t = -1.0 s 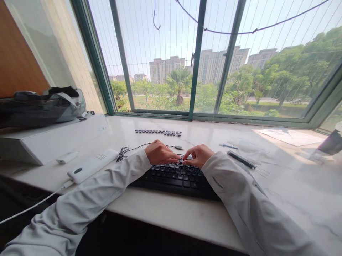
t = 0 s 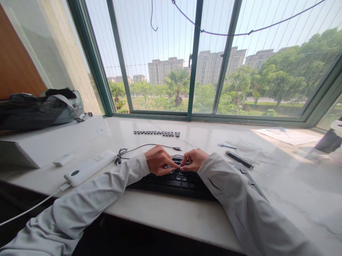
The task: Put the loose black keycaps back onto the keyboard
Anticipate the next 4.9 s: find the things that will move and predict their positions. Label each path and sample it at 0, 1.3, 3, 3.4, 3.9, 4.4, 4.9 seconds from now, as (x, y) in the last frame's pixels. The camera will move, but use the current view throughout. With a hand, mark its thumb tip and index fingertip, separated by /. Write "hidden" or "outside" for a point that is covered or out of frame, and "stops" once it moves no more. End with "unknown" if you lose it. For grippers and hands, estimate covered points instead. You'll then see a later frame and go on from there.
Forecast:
small black keycap: (164, 135) (164, 135) hidden hidden hidden (172, 132) (182, 145)
left hand: (173, 169)/(180, 170) (177, 167)/(175, 170) (163, 131)/(161, 131) (162, 134)/(164, 132) (163, 135)/(164, 136) (174, 134)/(175, 134) (184, 146)/(183, 146)
right hand: (181, 171)/(182, 166) (182, 166)/(183, 165) (188, 154)/(186, 152) (188, 154)/(186, 152) (188, 154)/(187, 153) (187, 151)/(187, 150) (182, 147)/(183, 144)

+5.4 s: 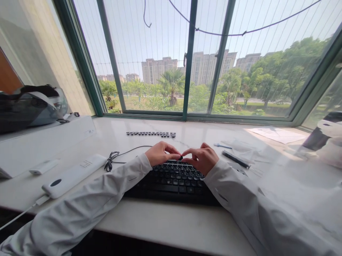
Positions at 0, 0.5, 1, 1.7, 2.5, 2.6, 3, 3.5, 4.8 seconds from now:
small black keycap: (181, 158) (183, 168) (182, 169) (182, 170) (183, 172) (183, 173) (182, 173) hidden hidden
left hand: (182, 157)/(182, 158) (183, 169)/(182, 167) (179, 170)/(184, 170) (179, 171)/(184, 172) (179, 174)/(179, 179) (179, 174)/(178, 179) (179, 173)/(180, 178) (161, 141)/(161, 143) unknown
right hand: (182, 160)/(182, 156) (184, 169)/(184, 168) (183, 170)/(185, 169) (183, 172)/(184, 169) (186, 174)/(192, 180) (185, 175)/(193, 181) (185, 173)/(192, 179) (185, 172)/(183, 174) (190, 156)/(190, 158)

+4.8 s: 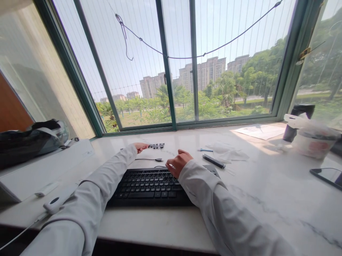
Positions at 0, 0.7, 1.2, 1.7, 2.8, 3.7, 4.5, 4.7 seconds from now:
small black keycap: hidden (160, 162) (158, 163) (164, 175) (160, 178) (160, 178) hidden hidden
right hand: (167, 164)/(169, 166) (164, 164)/(167, 160) (164, 166)/(167, 162) (168, 176)/(170, 173) (168, 178)/(169, 176) stops

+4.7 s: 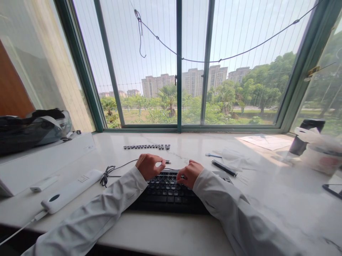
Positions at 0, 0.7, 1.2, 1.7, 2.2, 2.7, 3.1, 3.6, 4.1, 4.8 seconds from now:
small black keycap: (159, 149) hidden hidden (177, 157) (178, 170) (183, 178) (183, 181) (182, 182) (182, 183) hidden
left hand: (165, 161)/(165, 163) (158, 150)/(157, 149) (160, 148)/(158, 149) (175, 161)/(175, 159) (176, 171)/(176, 171) (179, 179)/(180, 179) (180, 182)/(176, 182) (179, 185)/(179, 186) (180, 186)/(174, 189) (157, 152)/(154, 155)
right hand: (177, 181)/(177, 179) (184, 166)/(184, 165) (184, 166)/(184, 165) (179, 165)/(180, 160) (178, 170)/(181, 169) (183, 179)/(184, 178) (184, 182)/(185, 180) (185, 183)/(185, 181) (189, 184)/(192, 189) (184, 174)/(181, 174)

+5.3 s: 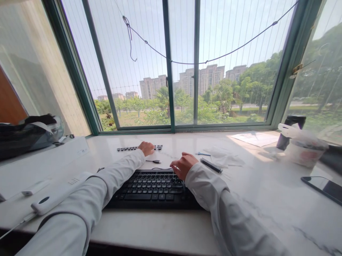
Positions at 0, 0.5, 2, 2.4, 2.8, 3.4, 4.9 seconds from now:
left hand: (154, 150)/(153, 151) (158, 149)/(155, 151) (167, 181)/(172, 181) (166, 181)/(173, 179) (166, 181)/(173, 179) (165, 183)/(173, 181) (169, 184)/(168, 185)
right hand: (173, 167)/(171, 167) (172, 163)/(172, 161) (175, 181)/(175, 177) (175, 180)/(176, 177) (175, 181)/(176, 178) (176, 182)/(175, 177) (174, 178)/(176, 175)

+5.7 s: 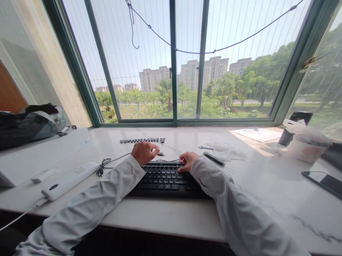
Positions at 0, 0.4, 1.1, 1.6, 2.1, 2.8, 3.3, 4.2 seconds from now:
wider black keycap: (162, 142) (162, 142) (167, 144) (172, 145) (179, 159) (183, 169) (183, 171) (183, 173)
left hand: (159, 148)/(155, 152) (161, 143)/(159, 143) (162, 142)/(159, 144) (169, 147)/(164, 149) (173, 160)/(174, 162) (180, 171)/(181, 170) (179, 173)/(181, 172) (178, 176)/(179, 175)
right hand: (177, 173)/(182, 167) (185, 154)/(186, 155) (189, 154)/(187, 154) (181, 155)/(185, 151) (180, 163)/(181, 159) (185, 172)/(185, 169) stops

